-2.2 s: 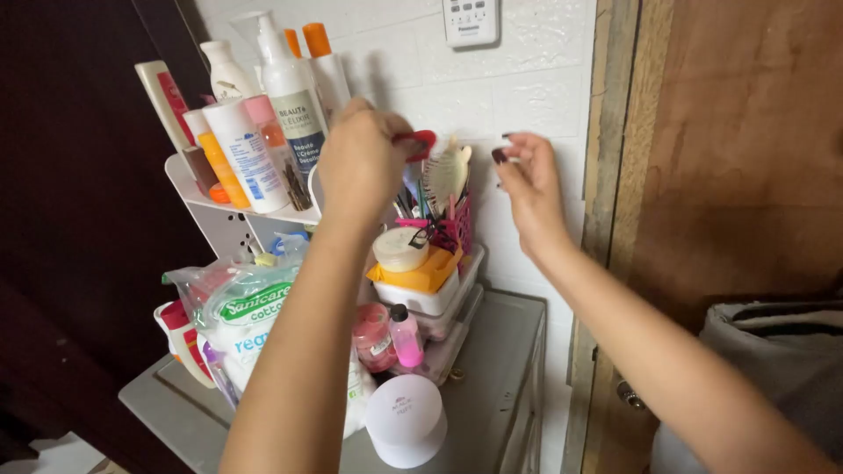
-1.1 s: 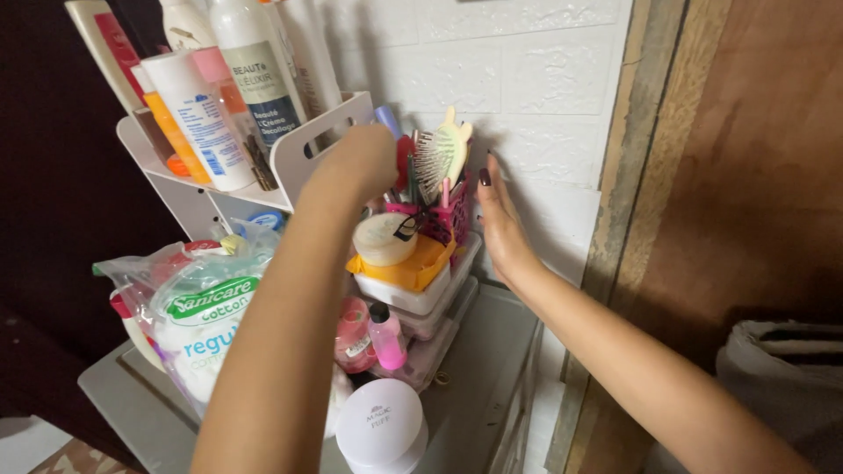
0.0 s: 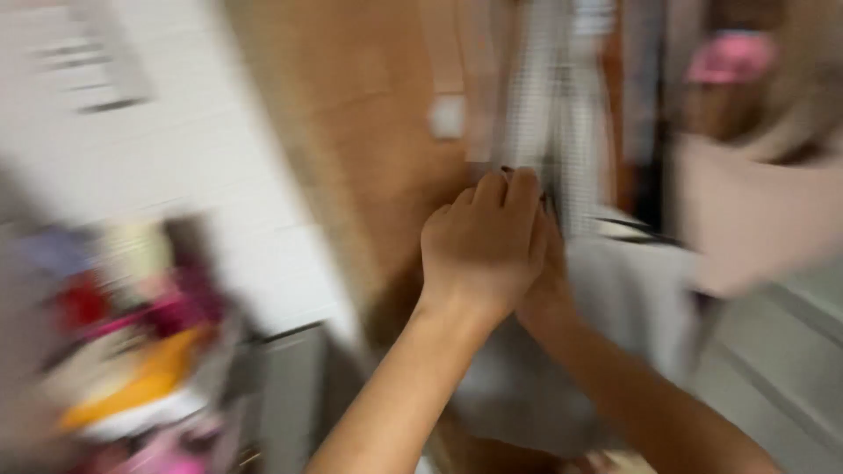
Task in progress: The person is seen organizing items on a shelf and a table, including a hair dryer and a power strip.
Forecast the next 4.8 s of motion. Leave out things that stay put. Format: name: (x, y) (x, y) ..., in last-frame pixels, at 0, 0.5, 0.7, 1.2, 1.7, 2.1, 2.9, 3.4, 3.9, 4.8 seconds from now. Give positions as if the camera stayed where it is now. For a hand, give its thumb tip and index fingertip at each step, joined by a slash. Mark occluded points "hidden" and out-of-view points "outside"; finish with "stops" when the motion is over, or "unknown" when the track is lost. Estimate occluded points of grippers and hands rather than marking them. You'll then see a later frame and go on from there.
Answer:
left hand: (519, 200)/(519, 201) outside unknown
right hand: (500, 221)/(498, 194) outside unknown

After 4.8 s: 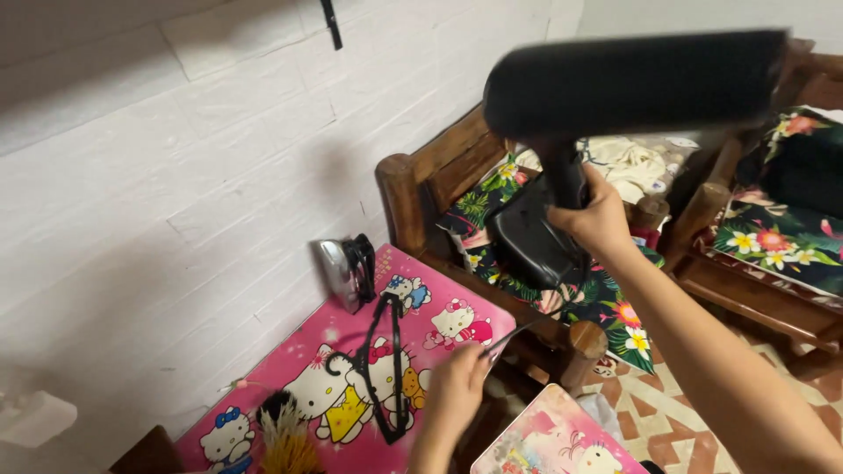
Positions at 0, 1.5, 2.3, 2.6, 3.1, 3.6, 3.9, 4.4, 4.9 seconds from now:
black hair dryer: (606, 99) (540, 242) (580, 417) (553, 126) (536, 375) (493, 183) (477, 244) (536, 297) (502, 165)
left hand: (483, 360)/(485, 357) (449, 263)/(443, 258) (359, 204)/(363, 204) (485, 362)/(488, 361) (424, 221)/(429, 209) (483, 346)/(481, 351) (433, 327)/(438, 314) (415, 256)/(416, 261) (465, 377)/(466, 388)
right hand: (552, 212)/(566, 191) (597, 218)/(594, 186) (587, 316)/(567, 295) (615, 196)/(613, 188) (591, 265)/(587, 261) (568, 220)/(569, 185) (565, 207)/(550, 198) (540, 247)/(538, 234) (616, 170)/(597, 147)

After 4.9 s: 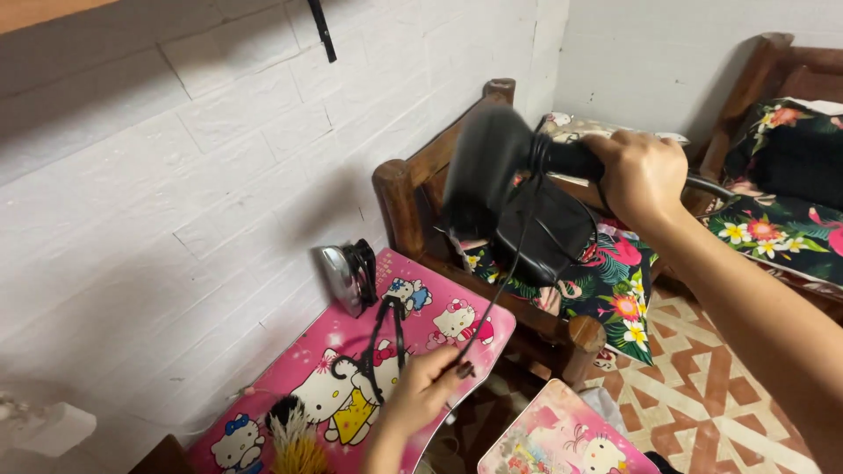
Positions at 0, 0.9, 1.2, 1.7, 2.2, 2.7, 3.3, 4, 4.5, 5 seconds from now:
black hair dryer: (498, 165) (501, 160) (493, 191) (552, 338) (489, 159) (503, 311) (489, 141) (474, 290) (418, 142) (464, 65)
white power strip: hidden hidden (466, 462) (466, 462) (466, 462) outside (469, 437) outside (423, 407) (418, 391)
left hand: (470, 368)/(471, 379) (475, 350)/(482, 372) (465, 353)/(467, 368) (382, 243)/(386, 241) (464, 381)/(465, 398) (383, 217)/(404, 198) (470, 336)/(481, 356) (381, 288)/(401, 277) (389, 271)/(387, 262) (424, 332)/(428, 336)
right hand: (607, 165)/(588, 144) (556, 223)/(560, 188) (597, 173)/(578, 166) (563, 260)/(533, 242) (548, 217)/(553, 179) (580, 228)/(557, 226) (509, 248)/(518, 223) (550, 215)/(530, 212) (456, 240)/(434, 206) (513, 155)/(513, 106)

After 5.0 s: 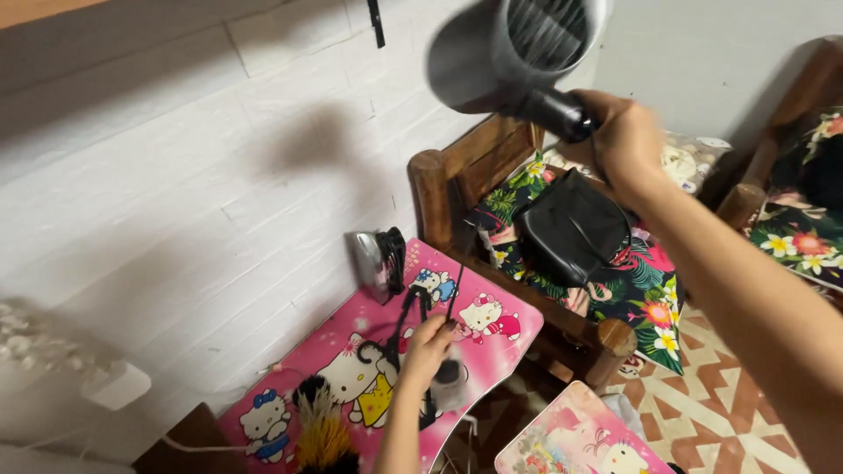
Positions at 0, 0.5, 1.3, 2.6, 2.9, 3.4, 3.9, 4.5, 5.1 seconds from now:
black hair dryer: (516, 59) (494, 247) (498, 138) (449, 269) (440, 293) (427, 315) (419, 305) stops
white power strip: (449, 382) (361, 320) (488, 334) (405, 380) (411, 382) (424, 391) (442, 390) (434, 386) (429, 377)
left hand: (455, 325)/(458, 329) (372, 219)/(392, 208) (486, 314)/(487, 293) (401, 355)/(421, 358) (410, 355)/(428, 368) (419, 368)/(437, 377) (439, 372)/(448, 376) (446, 373)/(423, 357) (439, 369)/(431, 357)
right hand: (560, 153)/(565, 103) (569, 185)/(550, 173) (515, 224)/(525, 198) (502, 305)/(497, 297) (494, 324)/(491, 308) (485, 329)/(470, 305) (449, 324)/(450, 328) (430, 335)/(433, 348) (437, 323)/(430, 327)

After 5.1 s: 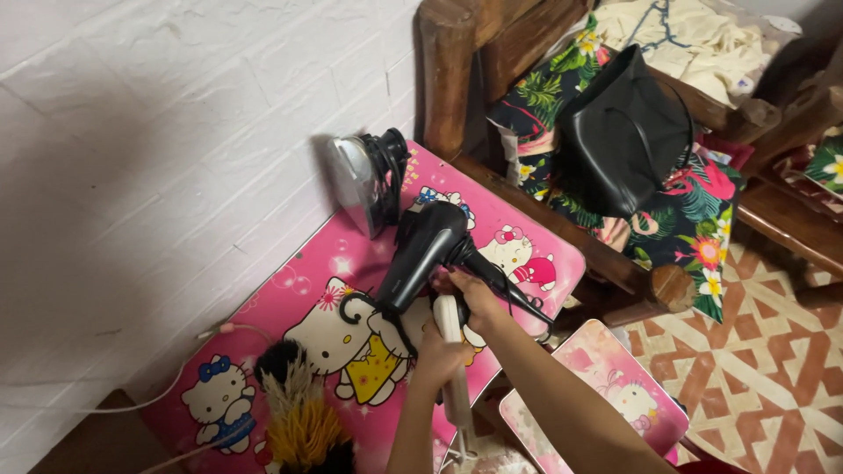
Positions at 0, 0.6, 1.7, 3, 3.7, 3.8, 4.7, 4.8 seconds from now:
white power strip: (452, 358) (450, 356) (448, 359) (466, 351) (479, 361) stops
left hand: (466, 349)/(447, 323) (464, 361)/(440, 337) (462, 354)/(476, 358) (428, 317)/(426, 333) (451, 281)/(450, 280) (449, 280)/(447, 278) (467, 289)/(436, 283) (457, 289)/(435, 282)
right hand: (450, 271)/(440, 275) (448, 272)/(442, 283) (436, 312)/(448, 277) (480, 297)/(436, 307) (458, 328)/(453, 329) (459, 330)/(453, 330) (475, 294)/(453, 322) (472, 295)/(453, 325)

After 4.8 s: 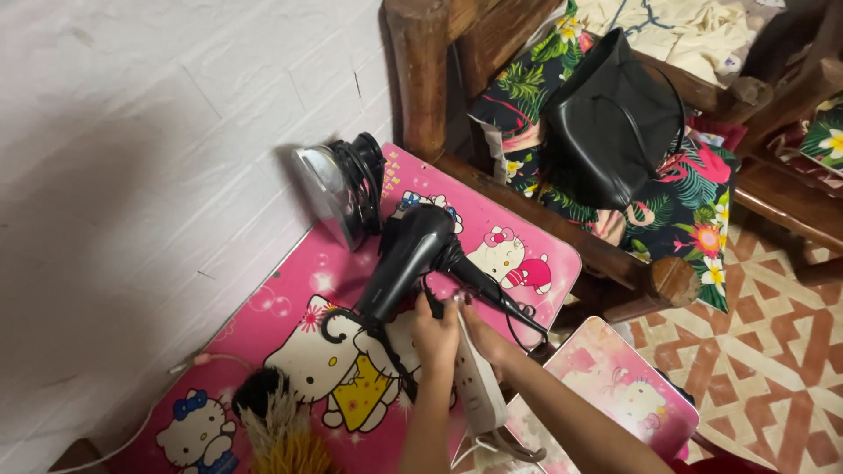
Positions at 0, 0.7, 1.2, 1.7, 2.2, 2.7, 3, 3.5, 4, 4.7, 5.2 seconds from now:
white power strip: (476, 373) (464, 373) (467, 375) (481, 363) (471, 365) (478, 362) (471, 364) (469, 359) (464, 353) (468, 360) (480, 348)
left hand: (449, 301)/(426, 293) (445, 293)/(429, 296) (439, 293)/(440, 291) (449, 288)/(425, 299) (444, 298)/(433, 316) (453, 281)/(441, 277) (443, 283)/(441, 280) (439, 269)/(431, 268) (447, 281)/(429, 287) (449, 287)/(433, 299) (427, 285)/(411, 287)
right hand: (466, 306)/(447, 339) (454, 306)/(440, 342) (456, 306)/(441, 325) (445, 294)/(451, 311) (446, 288)/(446, 306) (456, 300)/(441, 321) (464, 298)/(445, 334) (462, 294)/(438, 313) (462, 288)/(441, 315) (469, 292)/(446, 301) (473, 288)/(451, 324)

